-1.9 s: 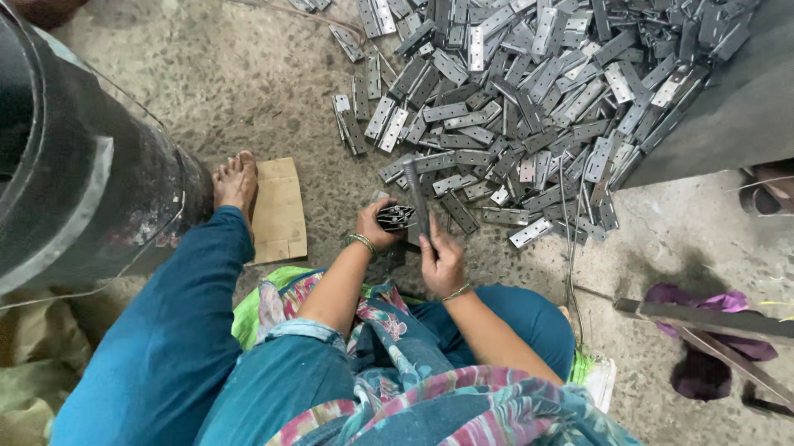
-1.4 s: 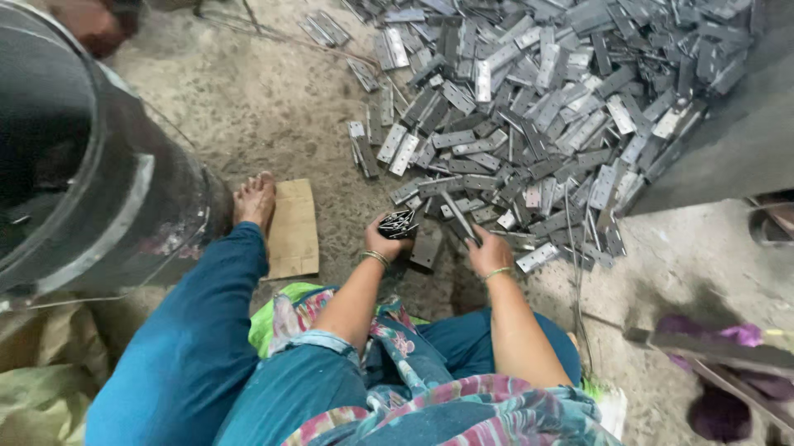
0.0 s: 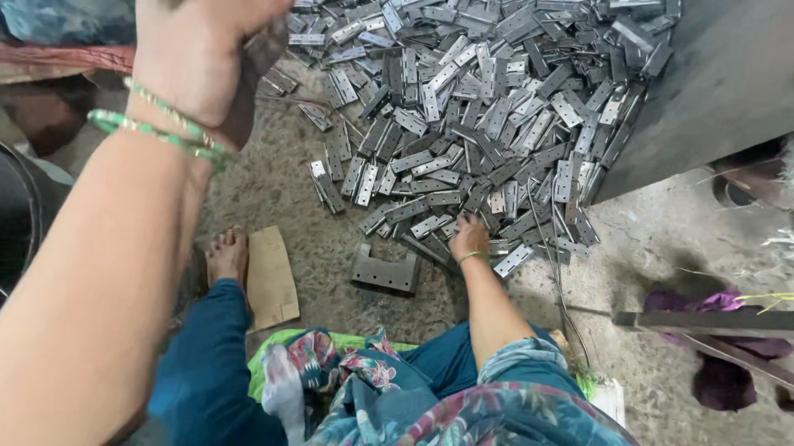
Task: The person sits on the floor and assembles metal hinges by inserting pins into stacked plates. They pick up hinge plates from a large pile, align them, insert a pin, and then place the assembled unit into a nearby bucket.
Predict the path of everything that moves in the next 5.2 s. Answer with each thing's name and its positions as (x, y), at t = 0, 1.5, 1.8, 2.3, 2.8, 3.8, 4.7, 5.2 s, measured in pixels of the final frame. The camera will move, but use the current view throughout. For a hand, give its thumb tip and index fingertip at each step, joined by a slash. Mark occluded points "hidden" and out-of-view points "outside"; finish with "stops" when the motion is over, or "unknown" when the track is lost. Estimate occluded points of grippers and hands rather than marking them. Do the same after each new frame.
metal hinge with pin: hidden (388, 256) (369, 254) (365, 254) (366, 264) (376, 257) (368, 248) (366, 246)
left hand: (262, 1)/outside (324, 263)/(326, 242) (359, 255)/(348, 235) (357, 250)/(351, 236) (359, 250)/(351, 238) (339, 247)/(333, 234) (363, 258)/(351, 243) (369, 257)/(366, 238)
right hand: (455, 234)/(459, 216) (392, 255)/(394, 249) (383, 258)/(373, 252) (379, 262)/(366, 266) (374, 267)/(360, 264) (382, 273)/(381, 269) (380, 266)/(379, 258) (384, 258)/(382, 243)

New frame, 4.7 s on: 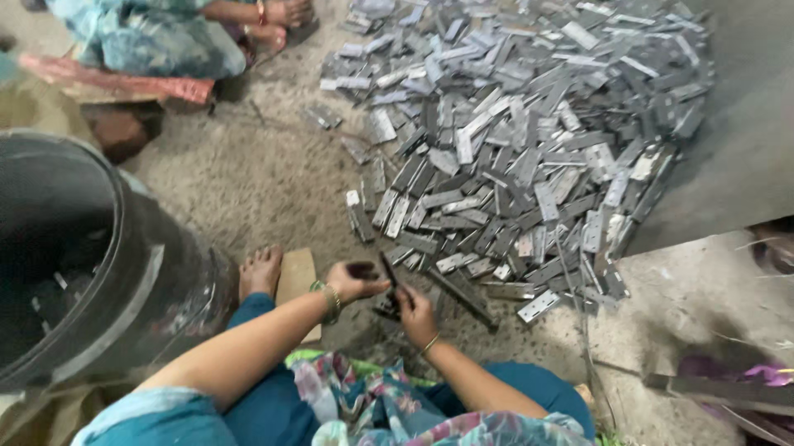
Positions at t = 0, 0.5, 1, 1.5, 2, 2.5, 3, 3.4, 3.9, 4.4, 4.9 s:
long steel bolt used as a hammer: (462, 296) (462, 296) (462, 296) (462, 296) (462, 296) (455, 290) (429, 268) (407, 278) (404, 279) (442, 274) (443, 272)
metal hinge with pin: (390, 275) (389, 273) (392, 279) (394, 285) (397, 290) (395, 283) (393, 279) (394, 274) (389, 275) (372, 272) hidden
left hand: (385, 285)/(374, 269) (391, 284)/(389, 266) (384, 287)/(389, 268) (390, 291)/(390, 273) (379, 314)/(388, 297) (377, 292)/(379, 290) (374, 290)/(379, 288) (375, 288)/(378, 287) (372, 287)/(375, 286) (361, 269)/(356, 267) (281, 250)/(276, 239)
right hand: (400, 294)/(399, 286) (405, 286)/(404, 272) (413, 281)/(401, 280) (413, 289)/(404, 290) (411, 294)/(406, 296) (477, 306)/(481, 292) (437, 301)/(445, 284) (415, 312)/(422, 294) (414, 300)/(421, 288) (470, 286)/(468, 275) (465, 298)/(472, 282)

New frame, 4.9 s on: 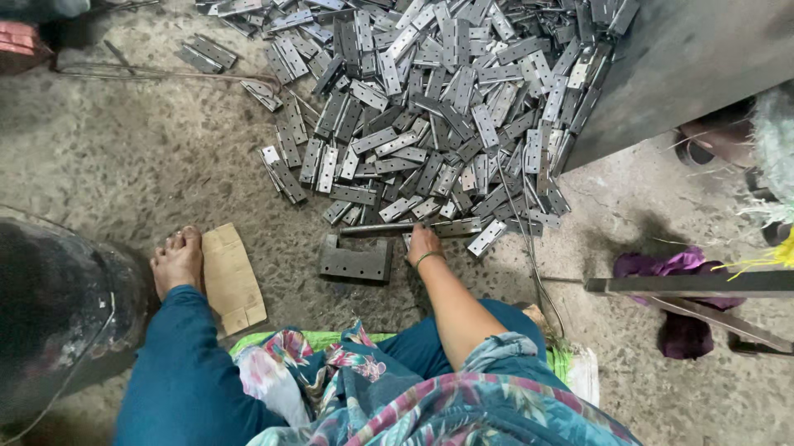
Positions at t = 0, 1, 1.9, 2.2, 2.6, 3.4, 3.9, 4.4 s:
long steel bolt used as a hammer: (385, 228) (385, 228) (385, 228) (385, 228) (385, 228) (380, 236) (369, 231) (355, 251)
metal hinge with pin: (411, 242) (351, 264) (320, 247) (330, 251) (326, 260) (334, 258) (334, 254) (334, 250)
left hand: (192, 239)/(184, 226) (312, 236)/(315, 233) (333, 255)/(326, 244) (335, 258)/(328, 244) (325, 270)/(321, 250) (326, 273)/(327, 271) (324, 265)/(327, 263) (327, 266)/(329, 264)
right hand: (413, 251)/(418, 232) (365, 266)/(363, 267) (346, 262)/(341, 246) (355, 249)/(348, 244) (354, 251)/(346, 254) (406, 241)/(402, 216) (389, 255)/(400, 250) (375, 284)/(378, 275)

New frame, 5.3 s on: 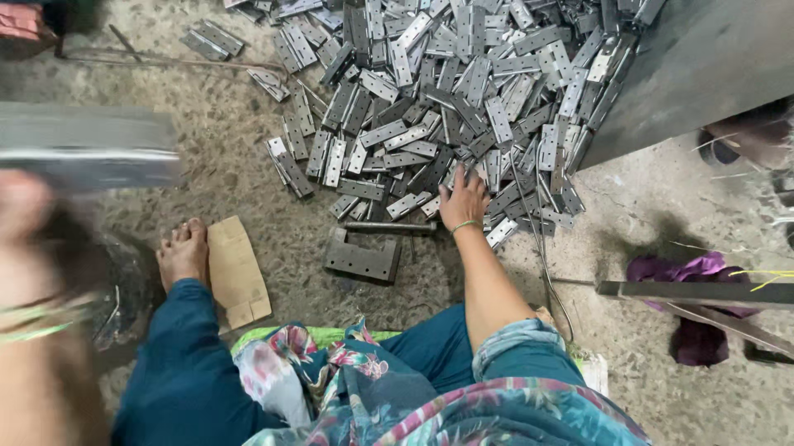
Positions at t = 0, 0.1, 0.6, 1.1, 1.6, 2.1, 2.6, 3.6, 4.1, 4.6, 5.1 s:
long steel bolt used as a hammer: (390, 227) (390, 227) (390, 227) (390, 227) (390, 227) (390, 227) (383, 225) (367, 220) (336, 246) (395, 241) (395, 241)
metal hinge with pin: hidden hidden (463, 176) (355, 227) (360, 237) (356, 257) (356, 230) (346, 238) (345, 238) (208, 157) hidden
left hand: (205, 225)/(197, 211) (202, 228)/(194, 215) (185, 206)/(180, 195) (320, 225)/(322, 216) (324, 247)/(317, 248) (345, 271)/(348, 246) (340, 242)/(345, 228) (332, 254)/(334, 250) (336, 255)/(337, 247) (223, 203)/(218, 193) (202, 236)/(197, 213)
right hand: (440, 190)/(460, 167) (432, 195)/(451, 167) (457, 192)/(468, 189) (371, 226)/(374, 221) (378, 230)/(384, 229) (358, 242)/(358, 234) (373, 234)/(369, 219) (409, 252)/(410, 237) (381, 260)/(385, 251) (430, 207)/(448, 196) (429, 196)/(432, 195)

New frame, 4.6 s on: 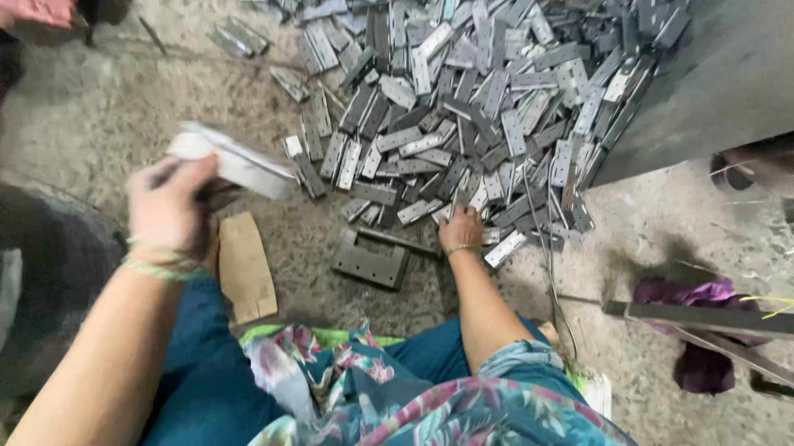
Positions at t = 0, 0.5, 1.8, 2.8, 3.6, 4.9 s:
metal hinge with pin: hidden (441, 204) (357, 241) (306, 220) (290, 217) (316, 230)
metal hinge with pin: hidden hidden hidden (474, 200) (362, 249) (337, 250)
left hand: (244, 205)/(240, 195) (220, 236)/(217, 214) (350, 246)/(335, 247) (309, 220)/(306, 210) (297, 205)/(298, 196) (347, 223)/(342, 219)
right hand: (440, 219)/(457, 210) (439, 209)/(441, 208) (373, 249)/(372, 240) (460, 218)/(478, 211) (378, 257)/(373, 246) (342, 275)/(343, 247)

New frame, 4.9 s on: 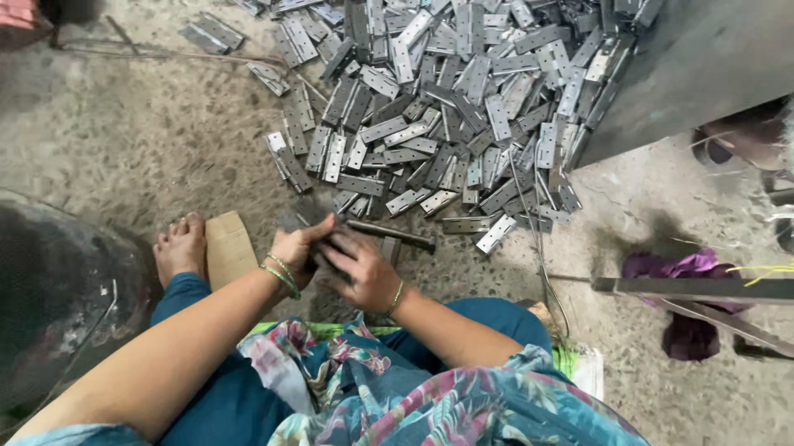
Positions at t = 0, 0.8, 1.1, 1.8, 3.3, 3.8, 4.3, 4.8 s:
metal hinge with pin: (301, 225) (268, 233) (265, 228) (262, 227) (292, 211) (285, 214) (265, 208) (225, 201)
metal hinge with pin: (325, 245) (284, 235) (279, 232) (276, 226) hidden hidden hidden hidden
metal hinge with pin: hidden (478, 179) (474, 185) (360, 238) (338, 223) (317, 220) (296, 222) (262, 210)
left hand: (334, 217)/(329, 212) (280, 230)/(283, 226) (277, 221)/(278, 216) (272, 211)/(281, 210) (318, 211)/(308, 202) (301, 203)/(326, 209) (304, 219)/(300, 202) (242, 186)/(259, 183)
right hand: (331, 271)/(331, 242) (480, 193)/(484, 181) (473, 199)/(485, 203) (380, 239)/(379, 241) (371, 225)/(365, 226) (323, 284)/(317, 259) (466, 229)/(463, 216) (410, 207)/(409, 198)

